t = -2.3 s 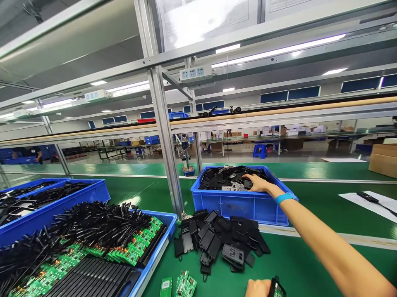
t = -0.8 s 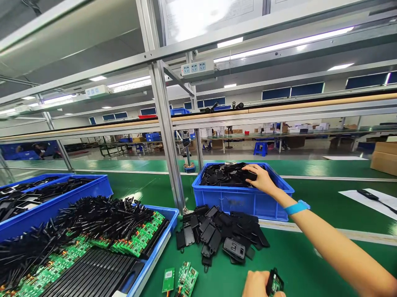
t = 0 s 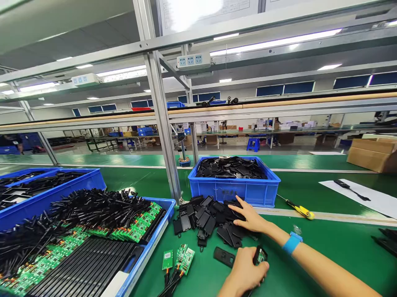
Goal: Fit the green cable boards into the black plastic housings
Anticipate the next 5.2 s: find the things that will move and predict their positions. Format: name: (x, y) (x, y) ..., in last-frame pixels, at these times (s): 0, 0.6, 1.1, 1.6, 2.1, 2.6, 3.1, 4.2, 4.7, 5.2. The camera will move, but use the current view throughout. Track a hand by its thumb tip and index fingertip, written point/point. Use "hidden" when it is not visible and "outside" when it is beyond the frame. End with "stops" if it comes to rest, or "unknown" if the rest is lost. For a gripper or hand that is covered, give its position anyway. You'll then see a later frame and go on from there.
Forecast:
green cable board in black housing: (260, 257) (249, 244) (254, 253) (265, 269) (265, 267) (266, 259) (326, 260) stops
handful of black plastic covers: (234, 208) (273, 221) stops
black plastic housing cover: hidden (262, 244) (266, 249) (268, 267) (267, 265) (266, 257) (325, 259) stops
green circuit board with cables: (185, 259) (185, 259) (185, 259) (185, 259) (185, 259) (185, 259) (188, 259) (255, 245) (253, 256) (254, 254)
black plastic housing base: hidden hidden hidden hidden hidden hidden hidden (228, 227) (252, 255) (257, 257)
left hand: (265, 266)/(265, 268) (263, 258)/(255, 245) (278, 278)/(264, 254) outside/(277, 265) (286, 288)/(277, 261) outside/(264, 244) (185, 274)/(191, 260) (227, 231)/(224, 221) (264, 269)/(255, 244) (259, 257)/(254, 244)
right hand: (235, 223)/(230, 206) (268, 251)/(269, 251) (280, 244)/(275, 241) (273, 250)/(271, 253) (273, 249)/(268, 256) (269, 261)/(266, 239) (282, 258)/(273, 244) (277, 256)/(266, 259) (272, 259)/(270, 266) (272, 257)/(272, 264)

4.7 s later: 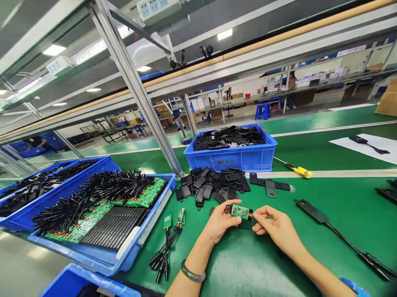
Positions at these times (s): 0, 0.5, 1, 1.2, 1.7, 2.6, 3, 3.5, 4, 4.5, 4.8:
green circuit board with cables: (241, 212) (242, 210) (242, 210) (242, 209) (241, 211) (238, 214) (238, 211) (238, 212) (245, 226) stops
black plastic housing base: (236, 211) (241, 212) (241, 211) (241, 211) (240, 211) (237, 213) (237, 211) (238, 213) (244, 225) stops
left hand: (244, 221)/(241, 203) (242, 212)/(241, 203) (242, 211)/(241, 202) (242, 211)/(241, 203) (241, 208)/(241, 204) (239, 208)/(234, 204) (238, 206)/(233, 203) (241, 207)/(238, 207) (251, 224)/(252, 223) (250, 228)/(254, 227) (250, 225)/(252, 223)
right hand: (253, 213)/(254, 218) (253, 211)/(256, 217) (254, 211)/(256, 216) (254, 212)/(256, 216) (251, 213)/(254, 217) (246, 222)/(248, 233) (246, 220)/(251, 232) (244, 222)/(254, 234) (251, 219)/(244, 218) (251, 219)/(249, 221) (256, 212)/(255, 217)

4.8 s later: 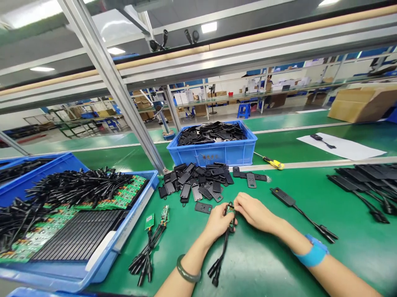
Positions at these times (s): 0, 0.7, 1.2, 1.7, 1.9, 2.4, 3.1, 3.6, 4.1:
green circuit board with cables: (230, 216) (228, 204) (230, 206) (235, 210) (235, 211) (236, 211) (256, 203) (270, 198) (270, 198)
black plastic housing base: (230, 216) (228, 204) (230, 206) (235, 209) (235, 210) (236, 211) (263, 195) (270, 198) (270, 198)
black plastic housing cover: (251, 180) (250, 177) (240, 193) (237, 208) (236, 208) (237, 210) (263, 195) (270, 197) (270, 197)
green circuit board with cables: (165, 214) (165, 214) (165, 214) (165, 214) (165, 214) (165, 214) (165, 214) (160, 215) (226, 206)
left hand: (234, 214)/(235, 213) (240, 214)/(233, 200) (243, 221)/(238, 205) (248, 228)/(243, 208) (247, 222)/(242, 208) (248, 219)/(243, 210) (194, 213)/(197, 205) (153, 222)/(158, 217) (188, 193)/(184, 184)
right hand: (238, 202)/(238, 206) (249, 180)/(256, 182) (247, 191)/(248, 190) (240, 198)/(243, 200) (239, 197)/(242, 201) (237, 197)/(238, 206) (265, 197)/(262, 189) (240, 211)/(235, 211) (236, 210)/(231, 205)

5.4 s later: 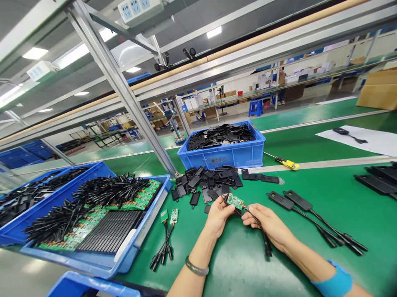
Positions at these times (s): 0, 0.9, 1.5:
right hand: (246, 206)/(247, 212) (244, 207)/(247, 214) (241, 214)/(247, 223)

